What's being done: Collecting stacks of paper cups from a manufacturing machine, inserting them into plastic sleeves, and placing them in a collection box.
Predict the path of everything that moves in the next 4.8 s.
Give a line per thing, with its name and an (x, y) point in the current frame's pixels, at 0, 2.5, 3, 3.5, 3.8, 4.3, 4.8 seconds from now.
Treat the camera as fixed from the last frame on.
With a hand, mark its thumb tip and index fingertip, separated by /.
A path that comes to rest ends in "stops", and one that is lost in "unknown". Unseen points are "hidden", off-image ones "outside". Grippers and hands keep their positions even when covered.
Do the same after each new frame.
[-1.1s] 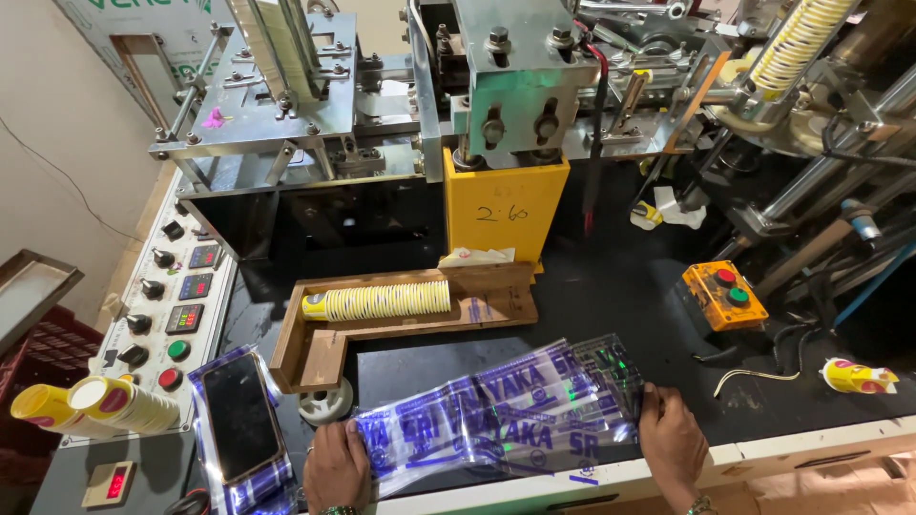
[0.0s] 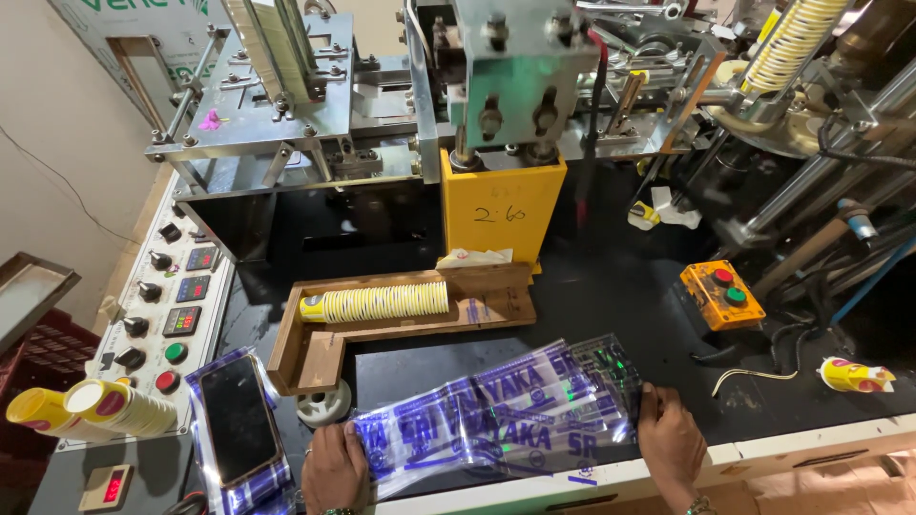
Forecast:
stack of yellow paper cups: (792, 43) outside outside (584, 283) (498, 293) (480, 290) (478, 290)
clear plastic sleeve: (497, 422) hidden hidden (487, 420) (470, 415) (478, 386) (478, 386)
right hand: (646, 388)/(654, 397) outside outside (555, 290)/(567, 275) (493, 326)/(485, 326) (498, 307)/(501, 279) (476, 309)/(478, 275)

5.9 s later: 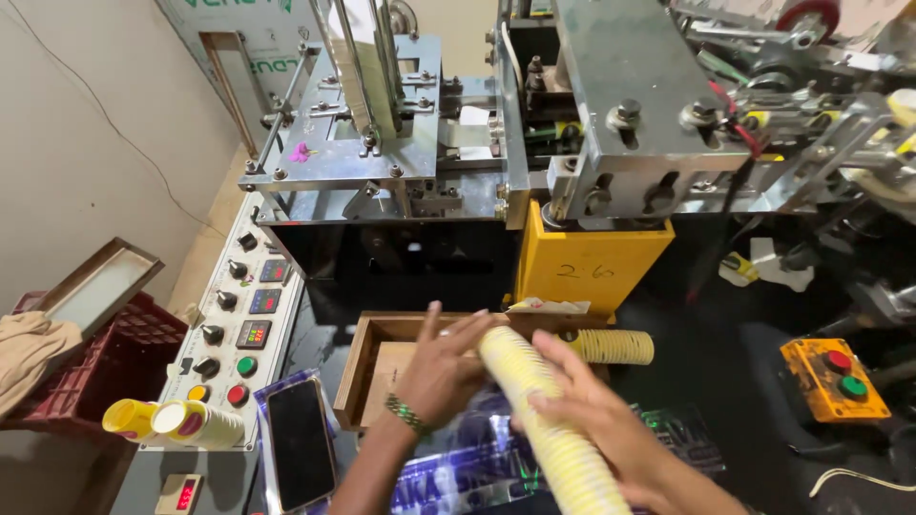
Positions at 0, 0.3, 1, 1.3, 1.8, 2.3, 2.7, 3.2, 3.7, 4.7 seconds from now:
long stack of yellow paper cups: (551, 422) (563, 418) (546, 440) (545, 445) (569, 418) outside outside outside outside (442, 487)
clear plastic sleeve: (479, 422) (504, 392) (534, 403) (531, 413) (587, 434) outside outside outside outside (448, 459)
left hand: (491, 381)/(497, 373) (484, 308)/(482, 296) (592, 509)/(584, 499) (599, 508)/(581, 497) outside/(653, 497) outside/(650, 464) (622, 460)/(635, 435) (624, 505)/(623, 487) (588, 495)/(593, 475) outside/(443, 514)
right hand: (532, 405)/(520, 346) (556, 381)/(533, 302) (604, 490)/(598, 450) (600, 449)/(595, 416) (626, 462)/(621, 413) unknown

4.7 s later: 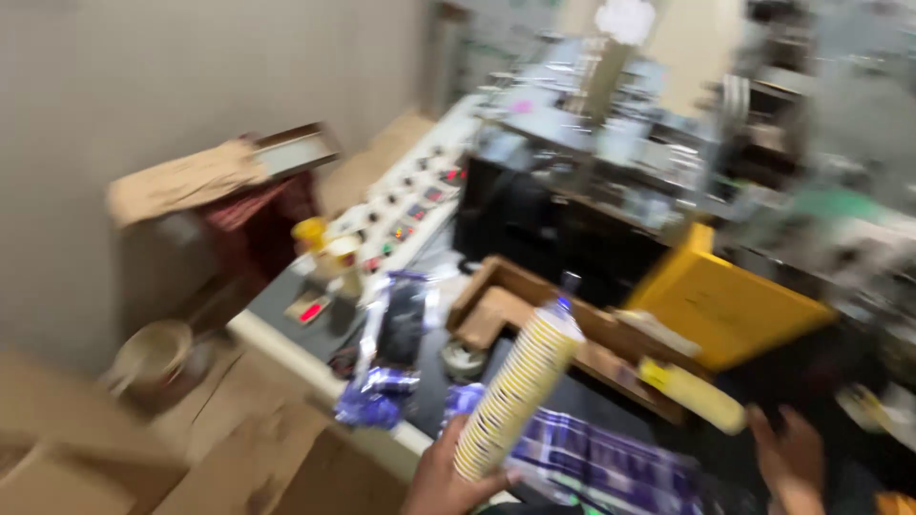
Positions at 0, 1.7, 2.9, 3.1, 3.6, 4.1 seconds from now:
clear plastic sleeve: hidden (598, 506) (596, 482) (594, 473) (601, 466) (645, 465)
left hand: (517, 478)/(492, 424) (530, 489)/(537, 462) (543, 445)/(552, 435) (520, 421)/(527, 406) (544, 370)/(553, 360) (510, 390)/(501, 404)
right hand: (754, 394)/(758, 381) outside (648, 498)/(653, 492) (662, 493)/(667, 489) (585, 489)/(577, 490) outside

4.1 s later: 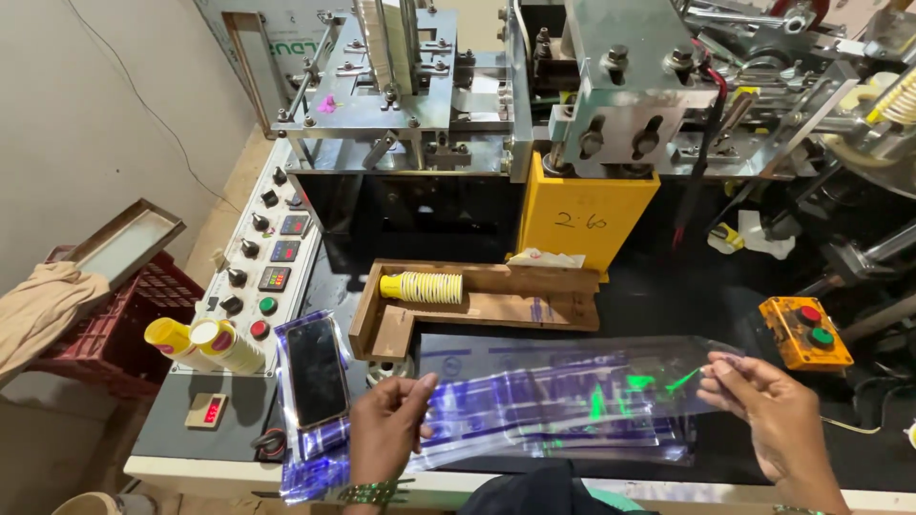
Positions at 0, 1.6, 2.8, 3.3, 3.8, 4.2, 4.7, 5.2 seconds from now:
stack of yellow paper cups: (893, 103) (893, 103) outside outside (791, 126) (561, 297) (484, 296) (484, 296)
clear plastic sleeve: (572, 379) (597, 417) hidden hidden (524, 393) (529, 390) (520, 392) (534, 376)
left hand: (430, 381)/(430, 396) (577, 386)/(573, 384) unknown
right hand: (724, 369)/(713, 359) (598, 418)/(606, 426) (890, 73)/outside outside unknown

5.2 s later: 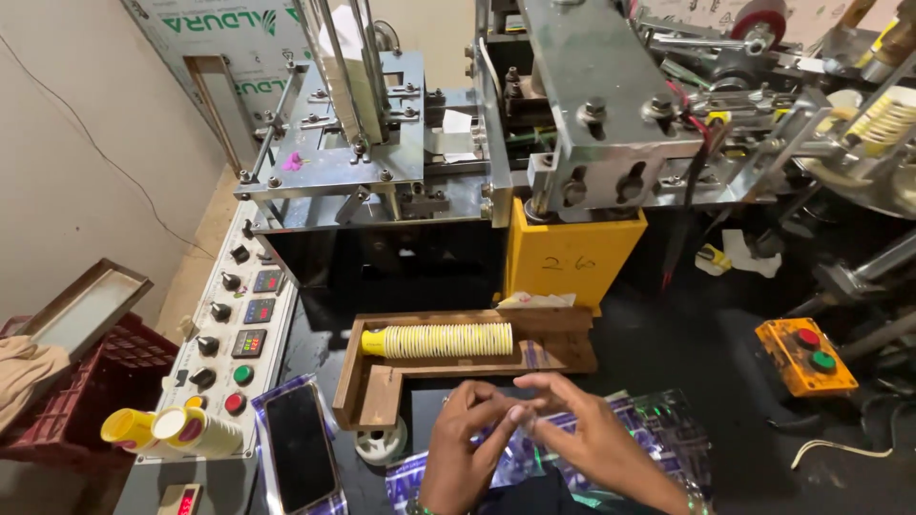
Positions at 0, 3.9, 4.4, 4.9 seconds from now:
clear plastic sleeve: (537, 441) hidden hidden (521, 425)
left hand: (517, 414)/(517, 404) (342, 75)/(332, 68) (349, 69)/(337, 82) (415, 362)/(411, 353)

